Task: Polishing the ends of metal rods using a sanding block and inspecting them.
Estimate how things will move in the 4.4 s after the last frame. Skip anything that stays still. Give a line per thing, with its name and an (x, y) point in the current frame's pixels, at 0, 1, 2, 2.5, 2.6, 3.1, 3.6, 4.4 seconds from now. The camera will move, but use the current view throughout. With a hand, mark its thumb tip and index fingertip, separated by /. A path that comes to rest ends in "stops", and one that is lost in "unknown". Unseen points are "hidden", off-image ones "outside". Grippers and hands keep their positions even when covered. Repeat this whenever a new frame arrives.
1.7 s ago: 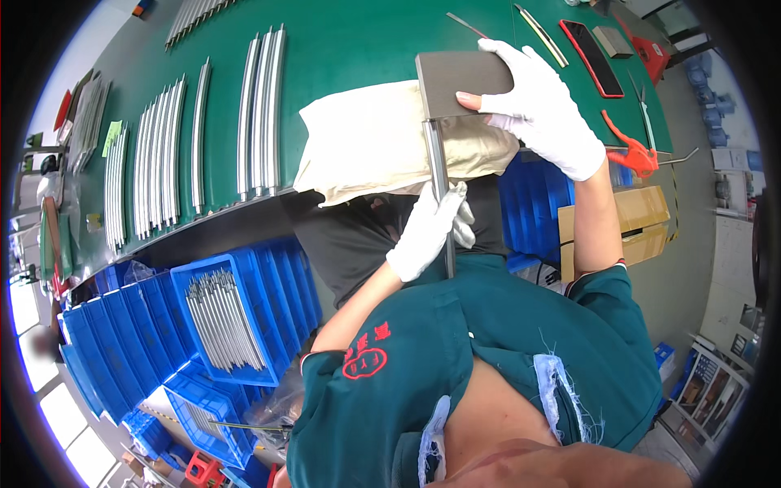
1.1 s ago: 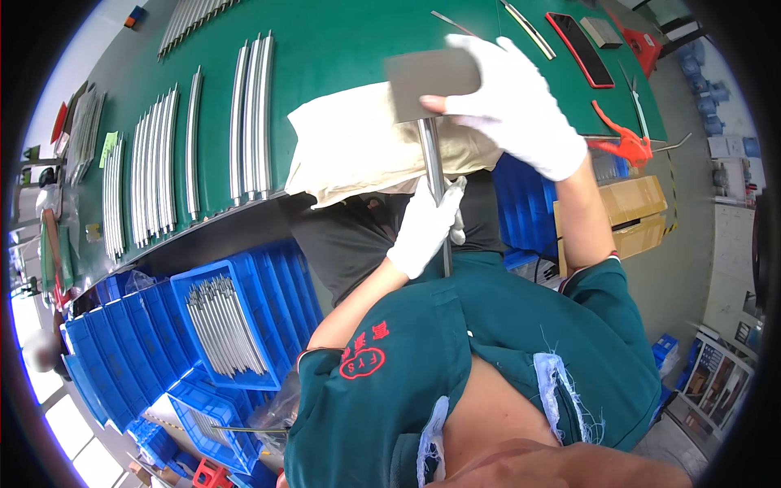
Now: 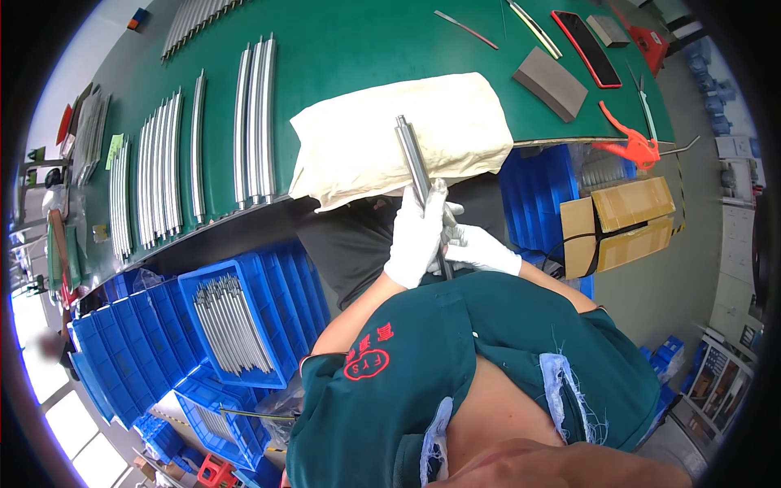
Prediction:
steel rod with stepped ends: (425, 193) (428, 191) (333, 218) (346, 238) (345, 242) (341, 268) (339, 263) (338, 250)
left hand: (447, 186)/(442, 195) (441, 179)/(446, 189) (360, 194)/(356, 214) (360, 233)/(348, 215) (364, 239)/(348, 211) (337, 248)/(343, 210) (355, 258)/(335, 216) (312, 237)/(305, 200)
right hand: (439, 248)/(433, 242) (447, 240)/(426, 242) (410, 233)/(381, 200) (352, 263)/(332, 241) (353, 262)/(332, 241) (351, 281)/(339, 263) (344, 272)/(338, 247) (341, 266)/(328, 239)

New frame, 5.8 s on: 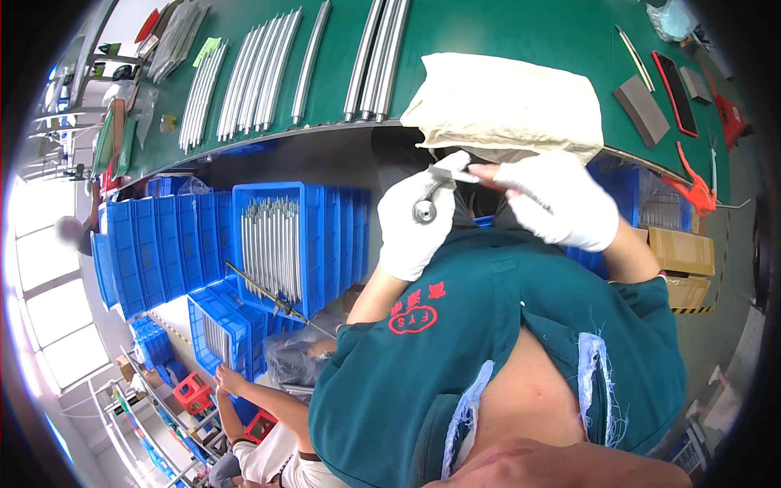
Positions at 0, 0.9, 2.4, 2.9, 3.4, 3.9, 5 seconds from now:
steel rod with stepped ends: (425, 209) (453, 227) (449, 227) (453, 222) (436, 209) (453, 214) (446, 227)
thin metal file with red handle: (470, 178) (466, 218) (492, 210) (445, 212) (481, 206) (463, 204) (577, 41)
left hand: (444, 184)/(453, 158) (476, 212)/(492, 189) (469, 217)/(482, 208) (469, 208)/(486, 183) (457, 194)/(456, 172) (472, 202)/(470, 188) (465, 209)/(481, 197)
right hand: (514, 199)/(478, 170) (502, 216)/(467, 217) (526, 218)/(496, 208) (488, 216)/(448, 207) (508, 219)/(486, 206) (497, 219)/(470, 203) (639, 134)/(646, 92)

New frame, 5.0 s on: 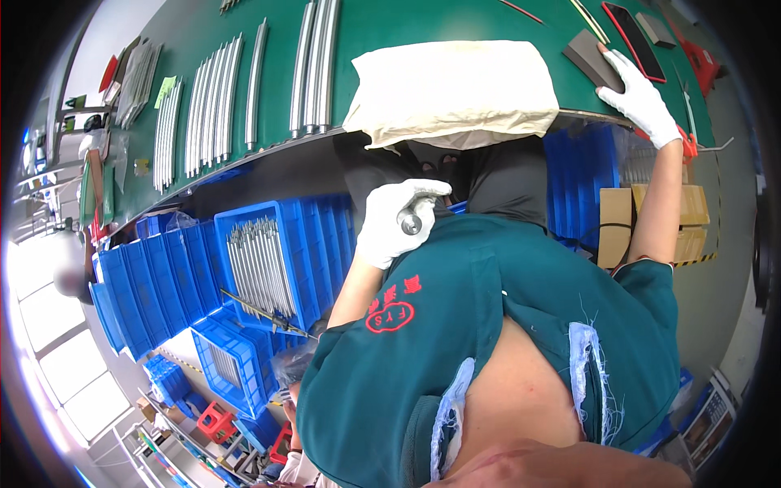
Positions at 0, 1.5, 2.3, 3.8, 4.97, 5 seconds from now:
steel rod with stepped ends: (410, 222) (413, 213) (410, 180) (368, 221) (382, 168) (381, 169)
large gray sanding block: (593, 62) (437, 159) (408, 137) (605, 60) stops
orange air blow gun: (687, 144) (687, 144) (687, 144) (690, 171) (484, 206) (487, 207)
left hand: (427, 201)/(440, 186) (434, 195)/(433, 181) (428, 167)/(398, 152) (394, 194)/(388, 199) (396, 151)/(379, 168) (397, 151)/(380, 167)
right hand: (603, 91)/(603, 46) (472, 193)/(429, 167) (445, 186)/(406, 136) (675, 163)/(673, 161) (483, 217)/(475, 187) (485, 221)/(475, 189)

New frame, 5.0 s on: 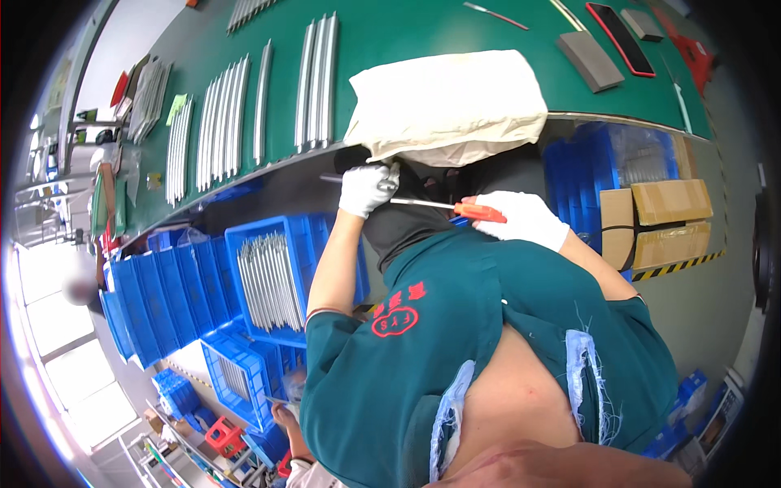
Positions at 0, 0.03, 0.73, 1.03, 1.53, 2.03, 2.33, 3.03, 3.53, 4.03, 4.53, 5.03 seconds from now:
steel rod with stepped ends: (383, 184) (383, 185) (384, 210) (376, 231) (372, 236) (371, 239) (375, 239) (382, 234) (387, 236) (371, 221) (390, 189) (397, 187)
orange air blow gun: (478, 212) (481, 213) (663, 140) (670, 132) stops
left hand: (396, 167)/(381, 184) (397, 168)/(382, 184) (396, 188)/(385, 206) (391, 211)/(386, 225) (398, 228)/(377, 232) (399, 232)/(381, 230) (402, 239)/(383, 221) (408, 235)/(387, 233) (406, 235)/(403, 221) (382, 199)/(387, 217) (370, 127)/(386, 149) (380, 123)/(389, 139)
right hand: (482, 226)/(472, 197) (483, 229)/(472, 198) (642, 129)/(651, 126) (556, 162)/(553, 159) (381, 238)/(373, 222) (377, 238)/(372, 225) (382, 240)/(375, 225) (387, 238)/(385, 224) (392, 242)/(388, 226) (398, 242)/(389, 208) (421, 219)/(417, 225) (427, 206)/(417, 221)

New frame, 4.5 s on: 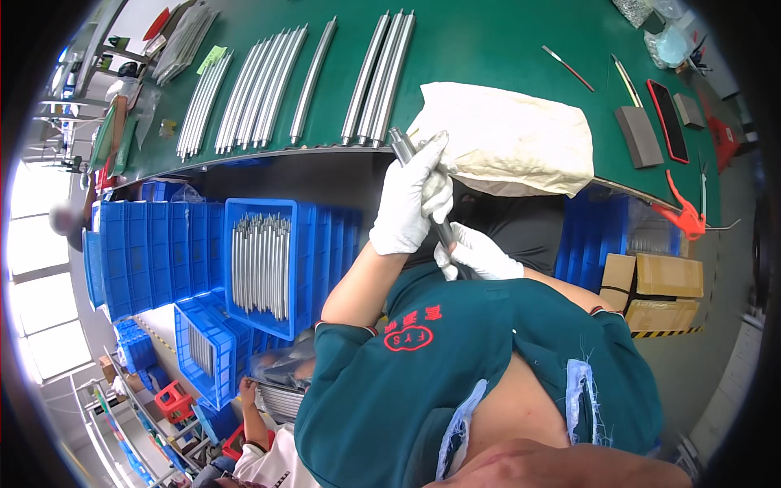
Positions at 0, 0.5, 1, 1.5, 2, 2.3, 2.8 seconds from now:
steel rod with stepped ends: (431, 205) (437, 205) (459, 186) (481, 69) outside outside outside
left hand: (435, 139)/(444, 166) (446, 139)/(448, 157) (473, 163)/(479, 170) (424, 142)/(449, 174) outside outside outside
right hand: (450, 242)/(441, 245) (457, 230)/(441, 242) (459, 228)/(449, 247) (470, 54)/(456, 94) (409, 87)/(400, 80) (418, 79)/(430, 72) (409, 82)/(417, 77)

